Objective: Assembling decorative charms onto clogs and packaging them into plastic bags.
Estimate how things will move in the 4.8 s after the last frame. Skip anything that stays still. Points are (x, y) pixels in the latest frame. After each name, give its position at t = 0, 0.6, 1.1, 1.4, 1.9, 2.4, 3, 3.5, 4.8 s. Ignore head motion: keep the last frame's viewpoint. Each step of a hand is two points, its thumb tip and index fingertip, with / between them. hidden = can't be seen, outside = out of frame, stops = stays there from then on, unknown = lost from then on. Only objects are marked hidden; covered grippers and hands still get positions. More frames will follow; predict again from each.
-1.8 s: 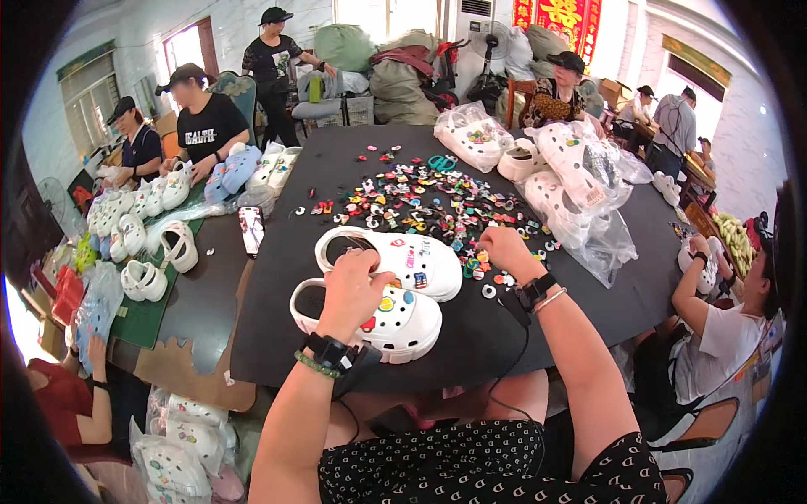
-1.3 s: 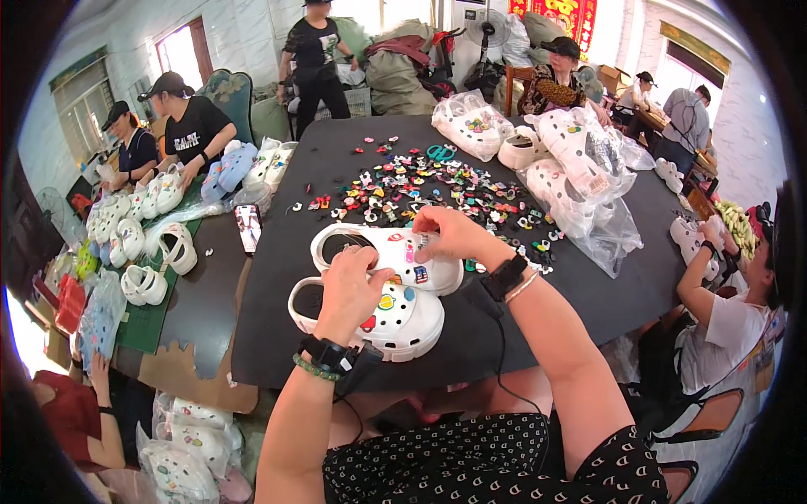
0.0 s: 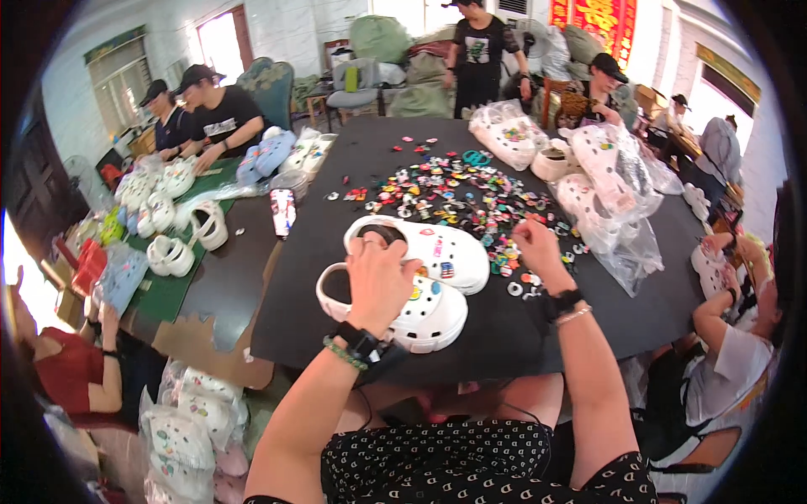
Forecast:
pair of white clogs with charms: (410, 280) (385, 288) (216, 301) (186, 308) (187, 291) (113, 297) stops
blue clog with round pink charm: (124, 280) (124, 280) (124, 280) (124, 280) (124, 280) (124, 280) (124, 280) (124, 280) (408, 318)
blue clog with pineapple charm: (112, 268) (112, 268) (112, 268) (112, 268) (112, 268) (112, 268) (112, 268) (112, 268) (387, 261)
clear plastic bag: (120, 273) (120, 273) (120, 273) (120, 273) (120, 273) (120, 273) (120, 273) (120, 273) (404, 283)
left hand: (417, 266)/(402, 259) (412, 265)/(396, 264) (212, 295)/(200, 299) (175, 300)/(167, 308) (179, 297)/(165, 290) (262, 342)/(246, 325) (284, 390)/(264, 369) (172, 451)/(151, 439) (380, 349)/(395, 326)
right hand: (512, 237)/(517, 233) (509, 320)/(508, 309) (515, 322)/(513, 315) (521, 322)/(517, 315) (522, 323)/(518, 317) (499, 327)/(500, 318) (522, 315)/(518, 308) (527, 311)/(524, 306) (521, 320)/(518, 311)

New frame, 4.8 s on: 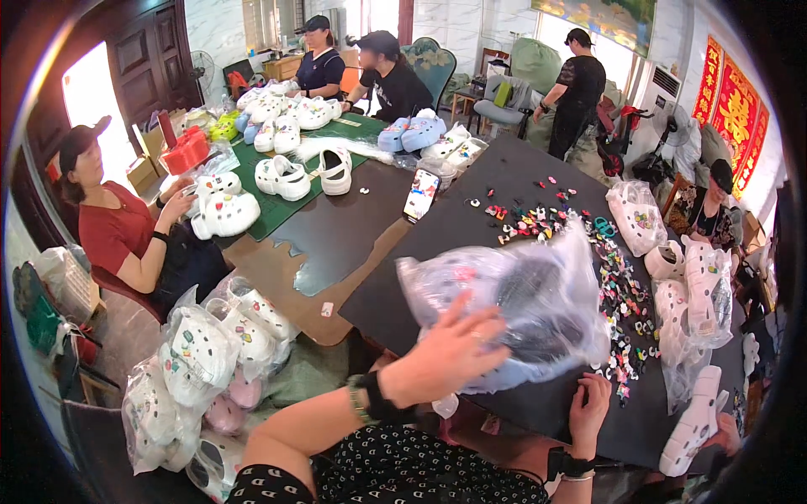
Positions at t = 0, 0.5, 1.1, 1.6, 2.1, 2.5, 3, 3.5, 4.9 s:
blue clog with round pink charm: (504, 346) (526, 355) (518, 355) (513, 354) (516, 359) (576, 393) (608, 361) (509, 328) (509, 328)
blue clog with pineapple charm: (511, 287) (527, 299) (521, 295) (518, 294) (527, 300) (594, 322) (638, 297) (551, 297) (551, 297)
clear plastic bag: (507, 312) (529, 325) (512, 325) (514, 325) (523, 330) (559, 350) (377, 238) (314, 204) (514, 383)
left hand: (478, 365)/(504, 351) (500, 361)/(539, 353) (490, 351)/(517, 333) (466, 341)/(456, 305) (471, 337)/(470, 312) (471, 334)/(472, 318) (274, 268)/(272, 263) (267, 332)/(246, 301) (503, 387)/(521, 366)
right hand: (583, 392)/(586, 383) (610, 381)/(616, 363) (571, 343)/(581, 307) (570, 370)/(567, 325) (567, 356)/(574, 341) (633, 389)/(643, 372) (645, 378)/(657, 368) (565, 381)/(579, 341) (512, 429)/(543, 391)

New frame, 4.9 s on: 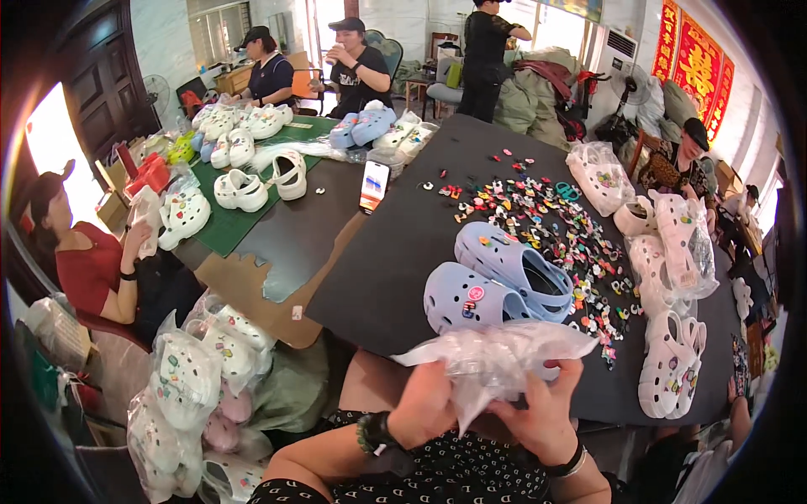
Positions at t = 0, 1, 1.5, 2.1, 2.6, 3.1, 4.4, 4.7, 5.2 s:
blue clog with round pink charm: (477, 302) (477, 302) (477, 302) (477, 302) (477, 302) (477, 302) (483, 325) stops
clear plastic bag: (494, 359) (494, 373) (505, 323) (481, 349) (482, 339) (519, 335) (559, 330) (525, 331) (506, 331)
left hand: (472, 366)/(489, 342) (480, 377)/(485, 329) (447, 260)/(461, 245) (358, 166)/(378, 173) (387, 161)/(375, 153) (518, 366)/(517, 290) (502, 301)/(507, 275) (505, 294)/(505, 283) (499, 290)/(496, 284)
right hand: (492, 407)/(515, 365) (520, 407)/(535, 373) (543, 352)/(533, 336) (512, 373)/(525, 358) (518, 368)/(529, 351) (531, 362)/(548, 352) (600, 364)/(603, 343) (535, 330)/(541, 301) (500, 305)/(515, 271)

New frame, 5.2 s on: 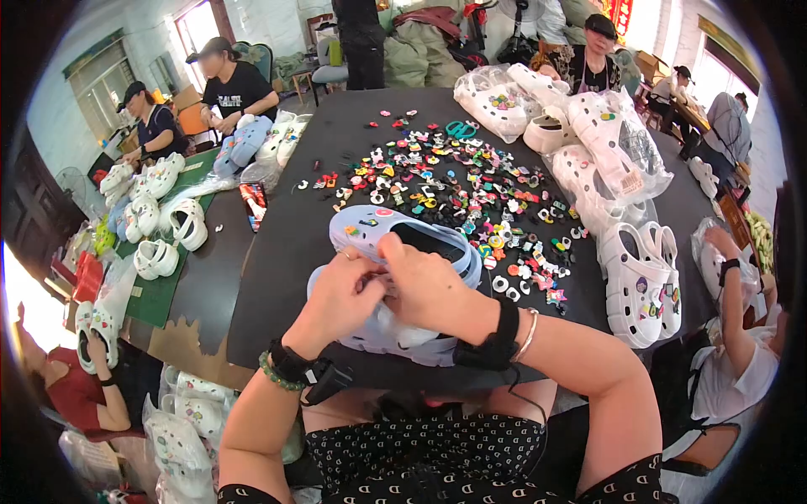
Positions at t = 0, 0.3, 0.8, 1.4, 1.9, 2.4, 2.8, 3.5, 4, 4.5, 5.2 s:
blue clog with round pink charm: (385, 325) (391, 322) (389, 324) (392, 323) (393, 321) (393, 318) (389, 318) (319, 256) (312, 262) stops
blue clog with pineapple charm: (403, 243) (403, 243) (403, 243) (403, 243) (403, 243) (403, 243) (403, 249) (365, 313) (367, 321) (366, 316) (381, 330)
clear plastic bag: (406, 321) (405, 308) (396, 308) (394, 303) (397, 307) (393, 301) (399, 293) (333, 271) (285, 254) stops
left hand: (380, 281)/(378, 272) (388, 297)/(375, 263) (394, 287)/(387, 270) (393, 319)/(373, 253) (398, 313)/(379, 252) (391, 305)/(383, 272) (381, 304)/(383, 277) (288, 275)/(314, 265) (338, 314)/(355, 305) (375, 306)/(374, 288) (394, 346)/(393, 317)
right hand: (390, 295)/(390, 253) (430, 329)/(399, 269) (420, 314)/(374, 279) (426, 317)/(373, 269) (410, 302)/(361, 279) (411, 314)/(366, 269) (476, 274)/(458, 272) (289, 384)/(280, 342) (409, 386)/(395, 371) (528, 304)/(532, 292) (526, 282)/(530, 277)

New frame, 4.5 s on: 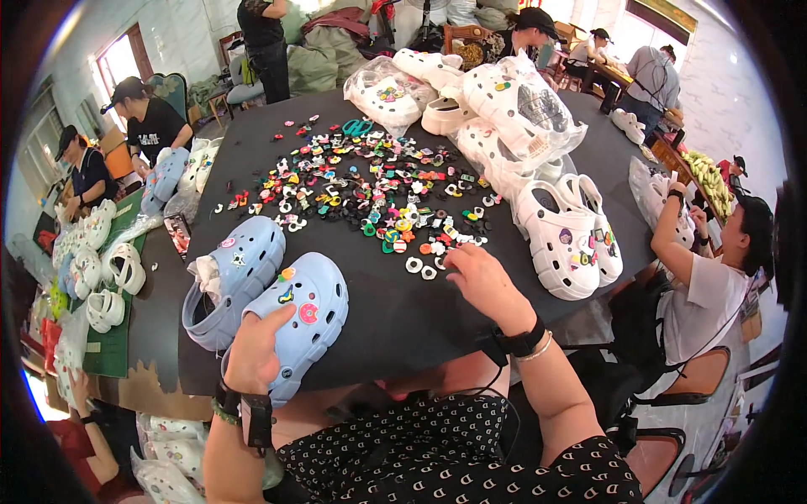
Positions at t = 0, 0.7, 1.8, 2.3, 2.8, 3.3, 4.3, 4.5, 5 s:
blue clog with pineapple charm: (290, 321) (304, 331) (295, 337) (299, 329) (295, 336) (264, 332) stops
clear plastic bag: (206, 276) (206, 276) (206, 276) (206, 276) (206, 276) (206, 276) (225, 285) stops
small orange ball charm: hidden (435, 247) hidden hidden (328, 336) (284, 321) (281, 327) stops
small pale charm: hidden hidden hidden hidden hidden hidden (338, 254) (285, 257) (266, 260)
left hand: (292, 309)/(291, 292) (317, 344)/(313, 317) (328, 350)/(326, 314) (320, 336)/(319, 307) (309, 345)/(309, 319) (268, 329)/(250, 330) (242, 287)/(231, 293) (240, 292)/(230, 300) (240, 291)/(230, 302)
right hand: (450, 279)/(449, 267) (440, 257)/(444, 252) (350, 319)/(319, 272) (343, 321)/(324, 272) (362, 336)/(348, 286) (430, 287)/(438, 253) (351, 254)/(351, 243) (300, 256)/(297, 248) (282, 256)/(273, 252)

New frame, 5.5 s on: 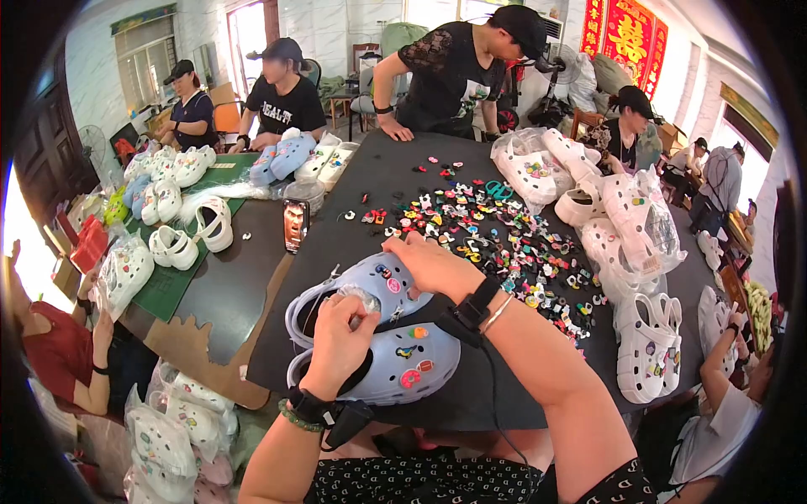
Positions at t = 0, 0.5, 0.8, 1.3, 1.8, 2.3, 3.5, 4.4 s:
blue clog with round pink charm: (362, 295) (365, 293) (359, 288) (358, 290) (193, 278) (138, 219) (150, 283) (150, 283)
blue clog with pineapple charm: (385, 365) (385, 365) (385, 365) (375, 363) (234, 299) (170, 200) (193, 232) (193, 232)
clear plastic bag: (357, 300) (355, 292) (343, 274) (342, 294) (181, 272) (132, 205) hidden hidden
bagged pair of white clogs: hidden hidden hidden hidden hidden hidden (160, 452) (205, 349)
small pale charm: (412, 294) (417, 292) (404, 273) (405, 284) hidden hidden hidden hidden
left hand: (375, 315)/(359, 319) (371, 307)/(358, 310) (354, 336)/(334, 289) (326, 350)/(315, 336) (202, 314)/(186, 309) (150, 217)/(140, 219) (151, 400)/(129, 400) (164, 374)/(169, 365)
right hand: (419, 296)/(391, 251) (422, 295)/(412, 248) (480, 345)/(477, 310) (504, 382)/(507, 361) (513, 382)/(514, 366) (519, 377)/(519, 362) (515, 369)/(515, 356) (509, 378)/(511, 362)

